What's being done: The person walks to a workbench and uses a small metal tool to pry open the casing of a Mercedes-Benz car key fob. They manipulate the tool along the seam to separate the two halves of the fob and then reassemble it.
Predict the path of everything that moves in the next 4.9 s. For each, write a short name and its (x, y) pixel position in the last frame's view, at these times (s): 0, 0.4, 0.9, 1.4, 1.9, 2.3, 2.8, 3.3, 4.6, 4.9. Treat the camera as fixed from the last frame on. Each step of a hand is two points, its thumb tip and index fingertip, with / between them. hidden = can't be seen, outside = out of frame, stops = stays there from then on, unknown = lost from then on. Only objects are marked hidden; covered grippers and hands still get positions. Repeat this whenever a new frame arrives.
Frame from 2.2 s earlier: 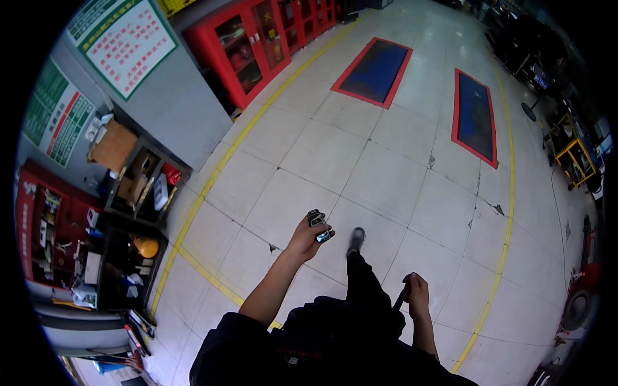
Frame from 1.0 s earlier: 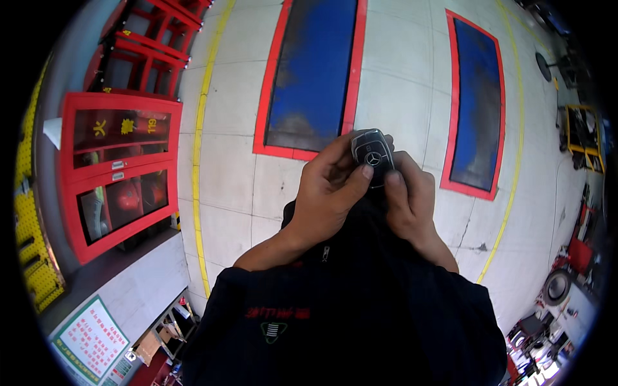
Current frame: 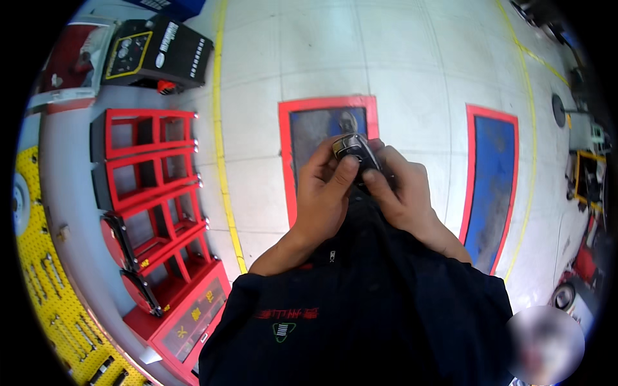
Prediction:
black and silver Mercedes key fob: (358, 157) outside hidden hidden hidden hidden hidden hidden hidden hidden
left hand: (354, 159)/(363, 139) outside unknown
right hand: (365, 172)/(367, 161) outside unknown

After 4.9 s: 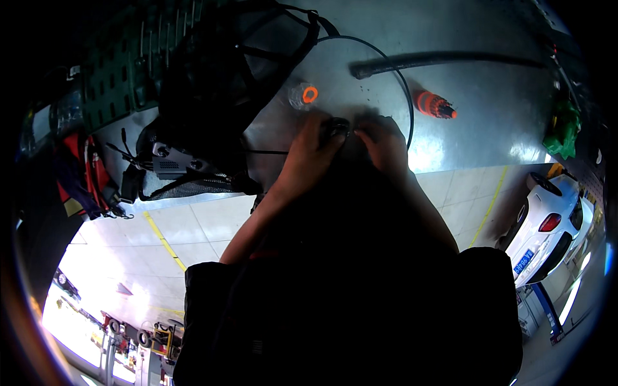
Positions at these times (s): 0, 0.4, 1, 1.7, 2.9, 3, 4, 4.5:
black and silver Mercedes key fob: (335, 130) (348, 125) (347, 128) hidden (353, 147) stops
small metal screwdriver tool: hidden hidden hidden hidden (391, 341) (385, 340) (416, 296) (423, 261)
left hand: (337, 136)/(329, 123) (351, 131)/(346, 118) (348, 135)/(340, 120) (369, 103)/(369, 95) (366, 347)/(368, 326) (365, 347)/(362, 327) (404, 294)/(397, 288) (406, 260)/(423, 259)
right hand: (359, 133)/(362, 125) (387, 108)/(386, 98) (390, 110)/(389, 101) (391, 110)/(393, 102) (394, 332)/(414, 344) (392, 332)/(414, 343) (421, 294)/(443, 293) (442, 252)/(421, 252)

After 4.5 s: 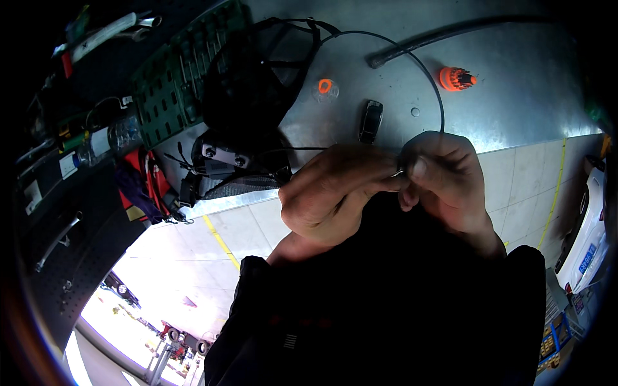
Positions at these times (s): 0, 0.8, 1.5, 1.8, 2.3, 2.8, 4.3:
black and silver Mercedes key fob: (371, 121) (369, 119) (365, 119) (384, 146) (370, 152) (379, 164) (378, 148)
small metal screwdriver tool: (401, 172) (474, 130) (485, 128) (476, 125) (458, 123) (425, 133) (394, 140)
left hand: (389, 175)/(390, 161) (378, 138)/(351, 113) (379, 135)/(355, 119) (405, 171)/(392, 141) (379, 149)/(378, 127) (381, 167)/(386, 145) (387, 158)/(368, 109)
right hand: (418, 161)/(401, 166) (483, 115)/(468, 133) (495, 115)/(476, 127) (480, 110)/(466, 123) (462, 111)/(445, 122) (435, 117)/(420, 135) (404, 151)/(412, 139)

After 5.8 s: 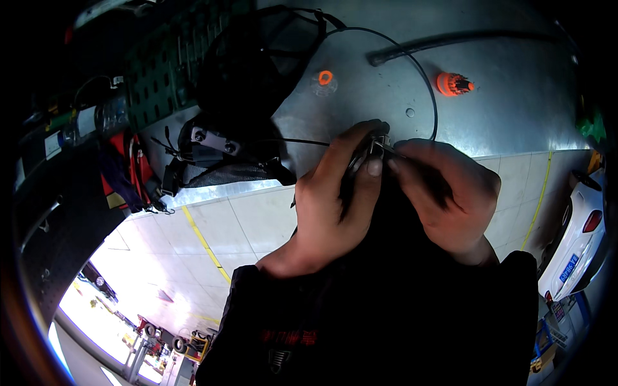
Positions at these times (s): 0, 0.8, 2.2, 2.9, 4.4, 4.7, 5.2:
black and silver Mercedes key fob: (370, 153) (365, 156) (364, 154) (361, 150) (365, 149) (364, 145) (352, 144)
small metal screwdriver tool: (388, 150) (382, 156) hidden (377, 146) (373, 144) (373, 140) (371, 134)
left hand: (375, 163)/(373, 126) (370, 166)/(360, 117) (367, 168)/(359, 122) (362, 165)/(358, 117) (365, 163)/(363, 114) (361, 155)/(359, 109) (359, 157)/(355, 117)
right hand: (398, 162)/(405, 147) (391, 168)/(404, 157) (380, 156)/(396, 142) (388, 157)/(399, 146) (383, 145)/(388, 161) (382, 134)/(383, 164) (386, 147)/(385, 130)

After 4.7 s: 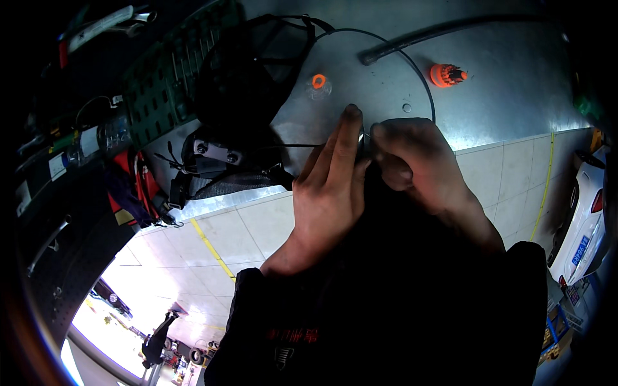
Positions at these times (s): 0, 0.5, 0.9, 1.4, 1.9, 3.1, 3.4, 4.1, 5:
black and silver Mercedes key fob: (361, 143) (349, 143) (355, 148) (350, 140) (356, 143) (350, 148) (345, 141) (324, 129) (328, 132)
left hand: (360, 153)/(352, 108) (357, 155)/(349, 117) (361, 162)/(353, 117) (356, 155)/(343, 111) (354, 159)/(350, 114) (344, 160)/(348, 136) (354, 158)/(353, 123) (355, 141)/(331, 107) (363, 149)/(343, 116)
right hand: (377, 130)/(381, 160) (381, 143)/(379, 126) (381, 152)/(387, 133) (375, 148)/(378, 132) (376, 148)/(374, 135) (394, 84)/(393, 80) (400, 85)/(398, 80) (391, 136)/(384, 123) (389, 140)/(386, 129)

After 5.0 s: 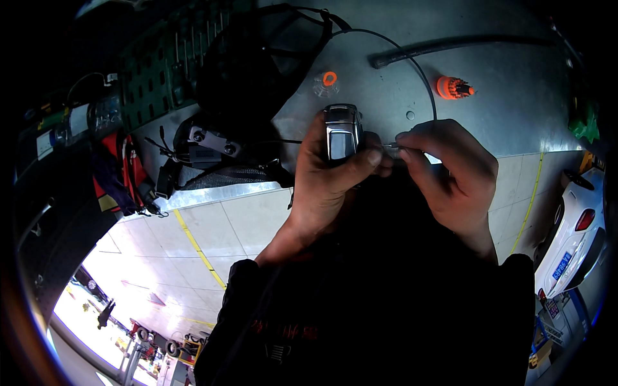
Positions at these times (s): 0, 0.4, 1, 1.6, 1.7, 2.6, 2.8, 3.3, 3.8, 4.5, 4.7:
black and silver Mercedes key fob: (342, 133) (338, 135) (340, 151) (344, 134) (350, 135) (356, 144) (361, 137) (362, 138) (358, 134) (362, 139) (362, 139)
small metal screwdriver tool: (392, 147) (388, 152) (384, 153) (395, 141) (393, 133) (386, 125) (386, 122) (381, 120) (387, 118) (377, 121) (377, 121)
left hand: (376, 154)/(358, 118) (374, 155)/(350, 117) (373, 160)/(343, 123) (369, 148)/(350, 112) (359, 143)/(353, 109) (370, 155)/(358, 110) (358, 158)/(359, 113) (359, 153)/(364, 111) (350, 145)/(356, 104) (355, 151)/(360, 110) (355, 151)/(361, 113)
right hand: (405, 149)/(406, 137) (403, 154)/(404, 143) (402, 160)/(400, 149) (405, 146)/(405, 138) (406, 139)/(406, 129) (400, 136)/(404, 121) (401, 132)/(405, 119) (392, 125)/(402, 119) (395, 126)/(393, 113) (387, 123)/(410, 140) (387, 122)/(399, 128)

